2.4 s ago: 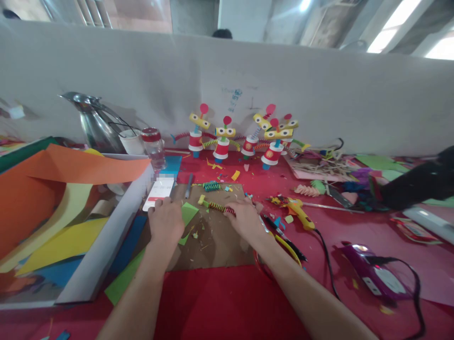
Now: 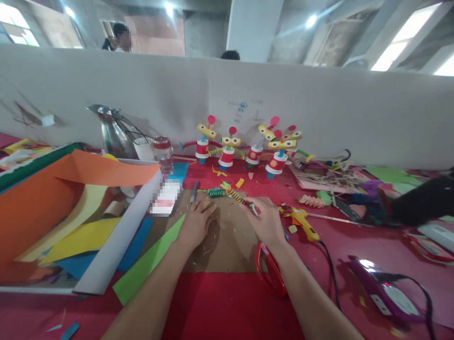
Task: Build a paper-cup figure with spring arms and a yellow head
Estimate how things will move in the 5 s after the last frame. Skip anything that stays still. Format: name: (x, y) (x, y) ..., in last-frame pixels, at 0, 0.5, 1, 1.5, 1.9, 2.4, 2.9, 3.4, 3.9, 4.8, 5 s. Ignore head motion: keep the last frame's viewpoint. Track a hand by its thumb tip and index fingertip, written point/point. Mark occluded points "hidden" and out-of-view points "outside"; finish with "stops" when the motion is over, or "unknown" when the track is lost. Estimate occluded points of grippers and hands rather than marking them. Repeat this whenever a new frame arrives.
yellow striped paper spring: (235, 195) (234, 197) (232, 199) (225, 203) (220, 211) (216, 215) stops
red striped paper spring: (251, 206) (249, 207) (247, 210) (242, 214) (234, 213) stops
light green paper strip: (150, 259) (150, 259) (131, 280) stops
left hand: (211, 216)/(216, 206) (221, 227)/(224, 212) (185, 240)/(187, 226) (198, 244)/(196, 227) (214, 228)/(210, 212) (212, 243)/(210, 224) (189, 254)/(204, 257) (183, 243)/(189, 225) (191, 242)/(193, 224) (200, 259)/(209, 251) (171, 266)/(179, 254)
right hand: (243, 203)/(242, 200) (240, 205)/(240, 201) (238, 207)/(238, 203) (234, 211)/(233, 209) (231, 213)/(227, 212) (226, 216)/(222, 216) (218, 233)/(207, 225) (193, 266)/(191, 242) (198, 251)/(199, 229) (223, 248)/(219, 230) (202, 264)/(208, 240)

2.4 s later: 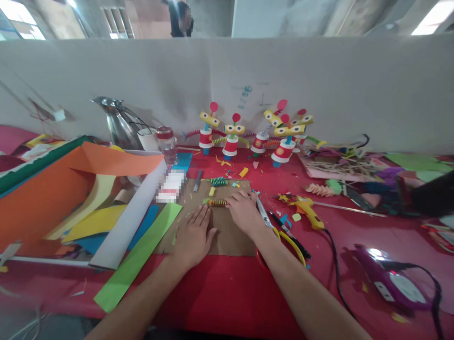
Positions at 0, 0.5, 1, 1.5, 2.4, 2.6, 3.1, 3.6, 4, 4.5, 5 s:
light green paper strip: (139, 256) (139, 256) (139, 256) (139, 256) (139, 256) (139, 256) (139, 256) (139, 256) (139, 256) (144, 252) (158, 248)
left hand: (214, 229)/(212, 212) (191, 239)/(206, 241) (185, 229)/(191, 212) (193, 228)/(195, 211) (201, 243)/(210, 236) (174, 248)/(181, 238) (146, 248)/(150, 238) (116, 274)/(128, 258) (86, 293)/(90, 278) (120, 286)/(115, 281) (117, 289)/(119, 275)
right hand: (228, 204)/(224, 204) (219, 220)/(209, 212) (195, 249)/(193, 228) (199, 236)/(201, 216) (224, 234)/(220, 218) (204, 247)/(210, 226) (154, 279)/(154, 248) outside/(110, 314) (155, 296)/(151, 280) outside/(125, 331) unknown

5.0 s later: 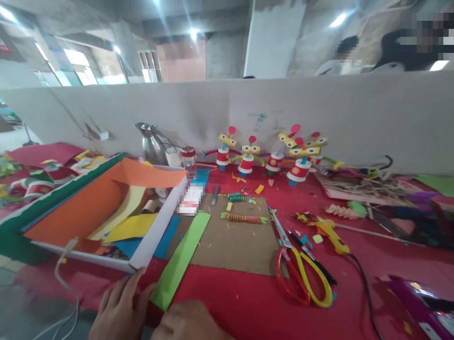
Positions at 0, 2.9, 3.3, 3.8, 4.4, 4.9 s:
red and white paper cup: hidden (213, 193) (245, 218) (235, 232) (245, 237) (260, 227)
left hand: (146, 291)/(147, 279) (208, 193)/(204, 174) (265, 231)/(255, 216) (249, 247)/(241, 225) (249, 258)/(245, 229) (225, 229)/(233, 229)

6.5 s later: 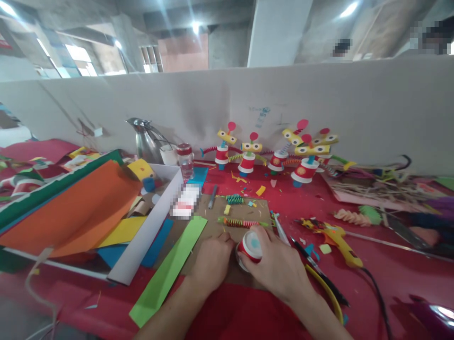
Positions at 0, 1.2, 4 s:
red and white paper cup: (252, 248) (245, 249) (235, 251)
orange paper sheet: (82, 210) (82, 210) (96, 194)
right hand: (245, 249)/(250, 230) (238, 251)/(245, 229) (233, 276)/(227, 279)

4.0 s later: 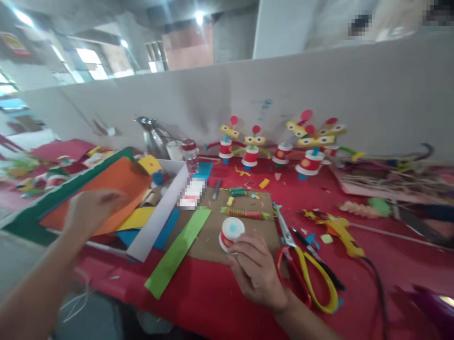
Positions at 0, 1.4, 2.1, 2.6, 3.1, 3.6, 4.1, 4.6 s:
red and white paper cup: (232, 235) (233, 237) (235, 236) (237, 235) (226, 229) (221, 232) stops
short cardboard tube: (150, 198) hidden (259, 227) (255, 231) stops
yellow hot glue gun: (340, 231) (340, 231) (340, 231) (340, 231) (340, 231) (335, 225) (350, 202) (270, 201)
orange paper sheet: (110, 189) hidden (102, 199) stops
right hand: (230, 257)/(225, 259) (247, 235)/(242, 225) (258, 231)/(257, 219) (259, 239)/(252, 221) (339, 255)/(331, 254) (342, 241)/(340, 230) (345, 203)/(338, 209) (256, 201)/(255, 198)

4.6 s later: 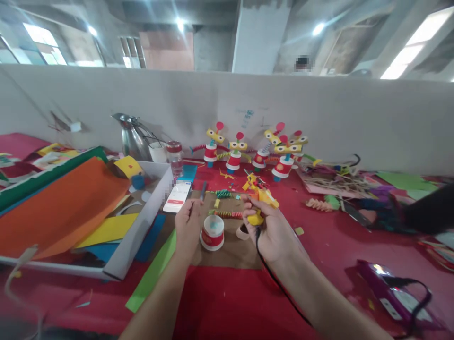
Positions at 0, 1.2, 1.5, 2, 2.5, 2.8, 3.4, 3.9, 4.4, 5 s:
red and white paper cup: (213, 233) (205, 218) (218, 222) (220, 225) (202, 213) (195, 211) (197, 213) (197, 214) (194, 211) (199, 213)
yellow hot glue gun: (262, 199) (269, 208) (261, 218) (266, 214) (272, 220) (248, 227) (249, 226) (250, 224) (247, 226) (250, 226)
left hand: (198, 202)/(204, 206) (202, 198)/(206, 203) (214, 203)/(217, 208) (217, 205)/(217, 208) (193, 198)/(198, 198) (187, 197)/(188, 195) (189, 196)/(189, 193) (189, 197)/(190, 192) (186, 196)/(188, 190) (191, 196)/(194, 194)
right hand: (249, 200)/(248, 198) (250, 213)/(247, 210) (229, 229)/(238, 216) (240, 222)/(243, 213) (251, 221)/(242, 221) (234, 233)/(230, 234) (233, 231)/(234, 241) stops

